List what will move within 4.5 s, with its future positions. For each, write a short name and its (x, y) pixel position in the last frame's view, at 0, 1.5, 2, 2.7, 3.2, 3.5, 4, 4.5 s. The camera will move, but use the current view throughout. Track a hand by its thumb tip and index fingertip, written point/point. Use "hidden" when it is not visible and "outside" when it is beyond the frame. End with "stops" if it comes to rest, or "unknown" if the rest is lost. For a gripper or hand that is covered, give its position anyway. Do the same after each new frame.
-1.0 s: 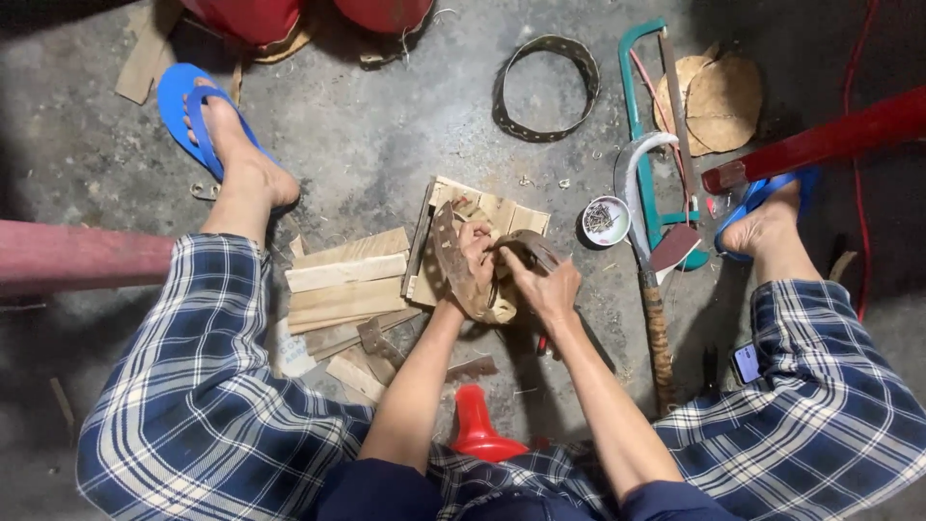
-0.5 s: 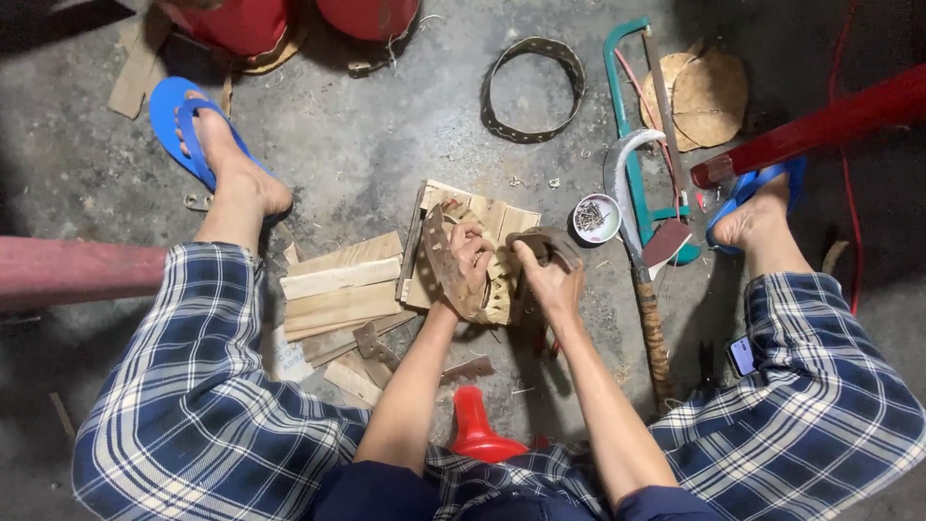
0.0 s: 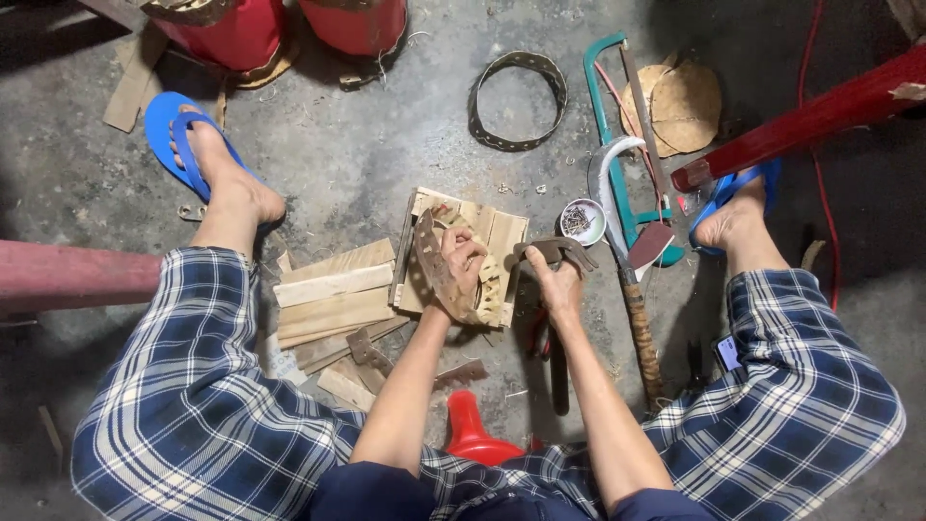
claw hammer with dark handle: (556, 307) (538, 293) (554, 302) (560, 328) (575, 328) (590, 326) stops
right hand: (527, 250)/(541, 255) (488, 251)/(507, 249) (529, 244)/(540, 257) (564, 268)/(551, 296) (566, 274)/(580, 289) (620, 214)/(597, 221) (779, 146)/(752, 173) (789, 149)/(756, 185)

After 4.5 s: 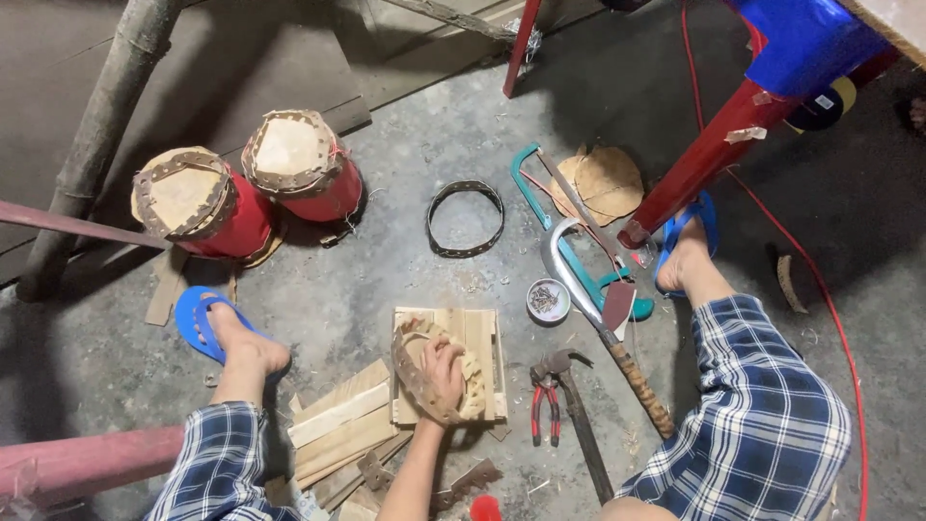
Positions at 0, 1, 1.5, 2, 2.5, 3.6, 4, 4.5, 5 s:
claw hammer with dark handle: (574, 405) (571, 403) (574, 405) (551, 390) (512, 390) (494, 382) (492, 381) (490, 390) (499, 384)
left hand: (460, 358)/(464, 352) (458, 353)/(463, 349) (464, 350)/(463, 349) (463, 352)/(461, 352) (458, 353)/(455, 352) (454, 356)/(451, 357) stops
right hand: (684, 204)/(682, 236) (559, 354)/(577, 350) (550, 382)/(566, 379) (528, 360)/(542, 357) (460, 357)/(477, 353) (457, 344)/(471, 342) (457, 345)/(466, 339) (456, 351)/(472, 344) (468, 348)/(485, 351)

